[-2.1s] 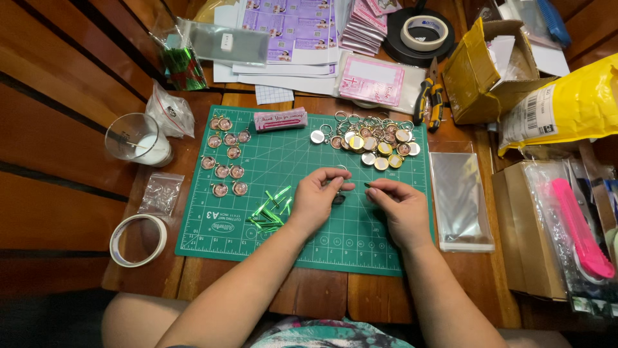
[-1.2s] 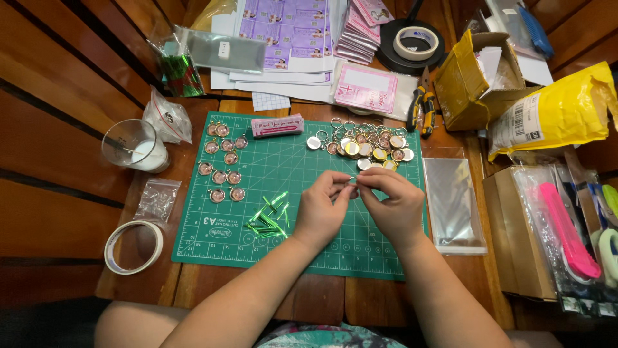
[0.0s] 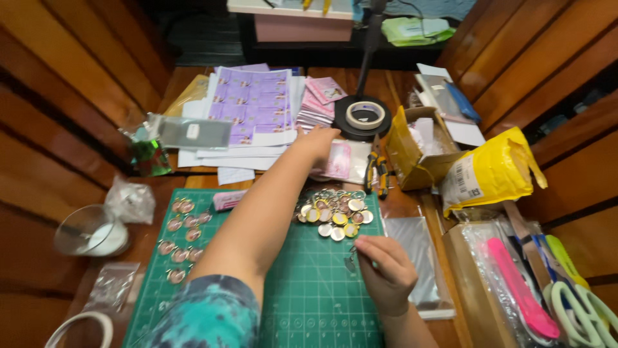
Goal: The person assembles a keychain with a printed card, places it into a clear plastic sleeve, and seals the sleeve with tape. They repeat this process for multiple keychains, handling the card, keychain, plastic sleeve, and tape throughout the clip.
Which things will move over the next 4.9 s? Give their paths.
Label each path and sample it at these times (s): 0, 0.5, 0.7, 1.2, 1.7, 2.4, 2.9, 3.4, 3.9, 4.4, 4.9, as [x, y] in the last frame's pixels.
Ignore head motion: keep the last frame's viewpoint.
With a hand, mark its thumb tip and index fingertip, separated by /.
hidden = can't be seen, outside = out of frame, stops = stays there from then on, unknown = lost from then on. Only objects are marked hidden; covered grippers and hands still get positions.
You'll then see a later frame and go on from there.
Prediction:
silver keychain with round photo pendant: [351, 259] [360, 250] [361, 248] [380, 249] [374, 249] [361, 250] [364, 251] [439, 260] [406, 267] [403, 259] [395, 260]
stack of pink printed cards: [335, 159] [333, 158] [329, 154] [314, 225] [340, 236] [193, 266] [185, 299] [374, 257] [324, 162] stops
single pink printed card: hidden hidden hidden hidden hidden hidden hidden hidden hidden [320, 156] [287, 186]
left hand: [318, 165]/[339, 130] [327, 163]/[334, 142] [328, 158]/[330, 140] [312, 219]/[297, 205] [337, 230]/[314, 212] [192, 255]/[165, 241] [174, 292]/[155, 275] [369, 247]/[350, 228] [323, 152]/[304, 143] [315, 141]/[310, 143] [268, 168]/[272, 172]
right hand: [355, 249]/[357, 245] [365, 242]/[366, 239] [367, 243]/[369, 239] [386, 235]/[391, 238] [382, 235]/[388, 235] [372, 238]/[380, 238] [378, 235]/[382, 237] [462, 247]/[467, 246] [422, 252]/[431, 251] [417, 249]/[424, 247] [407, 250]/[413, 249]

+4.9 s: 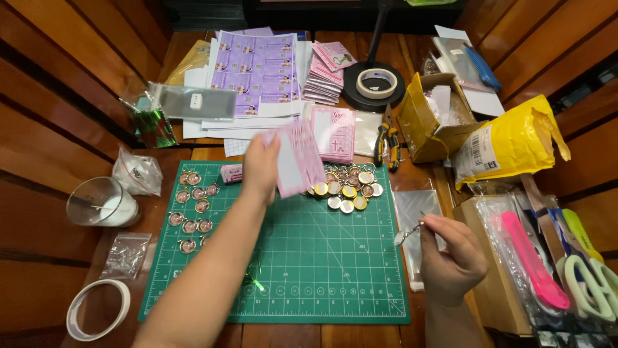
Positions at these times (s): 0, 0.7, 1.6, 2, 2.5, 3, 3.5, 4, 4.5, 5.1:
silver keychain with round photo pendant: [408, 233] [334, 229] [333, 227] [335, 235] [344, 239] [338, 238] [341, 238] [332, 216] stops
single pink printed card: [295, 158] [334, 226] [338, 212] [335, 229] [349, 235] [348, 233] [352, 232] [343, 206] [338, 203] [340, 201]
left hand: [276, 138]/[280, 143] [329, 209]/[337, 197] [325, 214]/[335, 202] [326, 215]/[337, 205] [342, 221]/[344, 205] [338, 218]/[343, 205] [342, 217]/[344, 204] [323, 190]/[322, 185] [318, 191]/[317, 186] [318, 190]/[316, 186]
right hand: [420, 223]/[428, 222] [343, 213]/[340, 215] [342, 210]/[338, 214] [340, 215]/[332, 217] [345, 217]/[348, 205] [352, 218]/[351, 206] [351, 215]/[351, 206] [329, 235]/[351, 222] [328, 234]/[337, 222] [332, 234]/[345, 227]

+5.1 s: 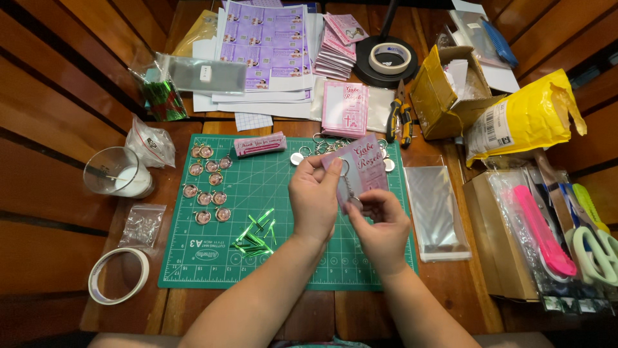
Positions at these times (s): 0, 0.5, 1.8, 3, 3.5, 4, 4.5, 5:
silver keychain with round photo pendant: [350, 186] [347, 178] [342, 193] [335, 191] [340, 203] [347, 200] stops
single pink printed card: [358, 172] [351, 172] [350, 179] [346, 180] [358, 196] [355, 198] [359, 198] [356, 203]
left hand: [337, 160]/[335, 156] [331, 155]/[328, 154] [332, 166]/[329, 163] [330, 163]/[327, 160] [350, 183]/[348, 175] [350, 195]/[350, 186] stops
right hand: [349, 204]/[362, 197] [353, 201]/[361, 186] [341, 207]/[352, 208] [353, 209]/[359, 204] [354, 189]/[357, 173] [358, 193]/[363, 187] [360, 192]/[359, 176] [359, 191]/[350, 178]

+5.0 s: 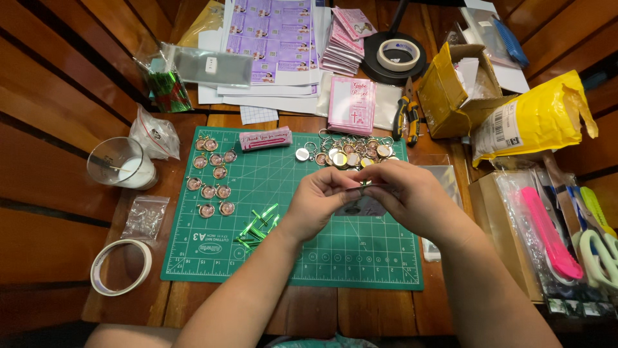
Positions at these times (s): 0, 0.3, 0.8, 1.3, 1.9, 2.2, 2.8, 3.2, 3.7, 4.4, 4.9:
silver keychain with round photo pendant: [354, 202] [355, 200] [350, 198] [350, 198] [349, 202] [348, 201] [353, 204] [354, 207] [351, 206] [341, 206] [337, 204]
left hand: [361, 194]/[357, 187] [361, 189]/[356, 181] [358, 186]/[352, 178] [359, 186]/[354, 177] [357, 186]/[352, 177] [357, 182]/[351, 173] [365, 182]/[363, 168] [357, 174]/[361, 172] [364, 178]/[351, 165] [361, 175]/[361, 168] [353, 173]/[349, 178]
right hand: [367, 189]/[358, 176] [365, 182]/[361, 171] [366, 180]/[359, 172] [367, 181]/[362, 167] [366, 184]/[362, 171] [366, 183]/[364, 176] [370, 184]/[366, 180] [370, 185]/[365, 183] [371, 177]/[368, 176] [360, 182]/[358, 179] [356, 182]/[357, 172]

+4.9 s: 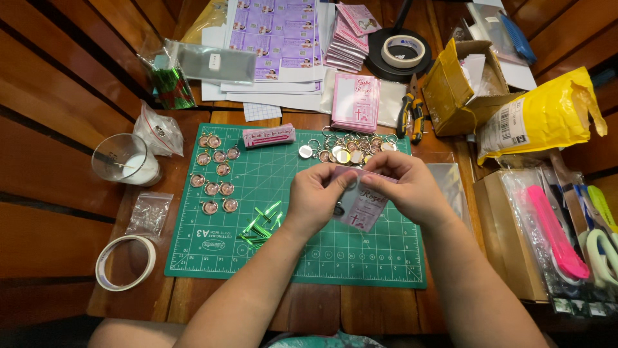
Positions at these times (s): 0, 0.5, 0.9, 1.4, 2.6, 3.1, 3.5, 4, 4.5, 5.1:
silver keychain with round photo pendant: [341, 202] [330, 189] [327, 188] [339, 176] [321, 196] [317, 202] stops
single pink printed card: [362, 199] [345, 181] [342, 178] [353, 172] [329, 195] [326, 203] stops
left hand: [357, 171]/[353, 176] [334, 150]/[332, 166] [328, 150]/[328, 159] [334, 179]/[321, 164] [318, 205]/[324, 181] [306, 193]/[305, 179] [304, 201]/[305, 196] [300, 201]/[301, 195] [318, 217]/[321, 212] [324, 220]/[326, 216]
right hand: [360, 180]/[361, 170] [333, 208]/[348, 178] [331, 205]/[346, 175] [342, 197]/[354, 169] [326, 225]/[321, 213] [321, 231]/[319, 225] [318, 235]/[320, 227] [318, 229]/[320, 225] [334, 221]/[321, 210] [334, 219]/[326, 205]

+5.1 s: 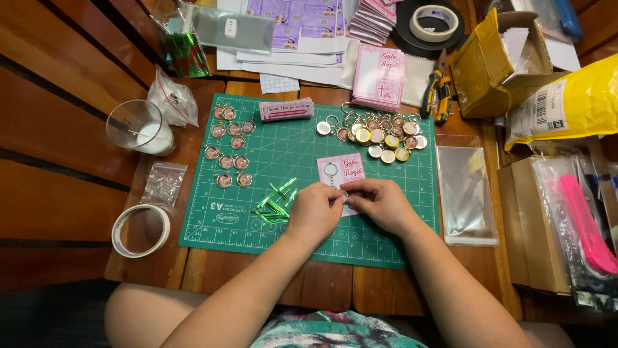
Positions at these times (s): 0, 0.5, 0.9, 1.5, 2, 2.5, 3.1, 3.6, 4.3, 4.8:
right hand: [350, 199]/[343, 185] [349, 199]/[344, 186] [349, 199]/[344, 186] [347, 199]/[343, 187] [347, 199]/[343, 186] [346, 201]/[342, 188] [344, 201]/[342, 189] [344, 202]/[341, 191] [337, 211]/[341, 188] [340, 209]/[341, 190]

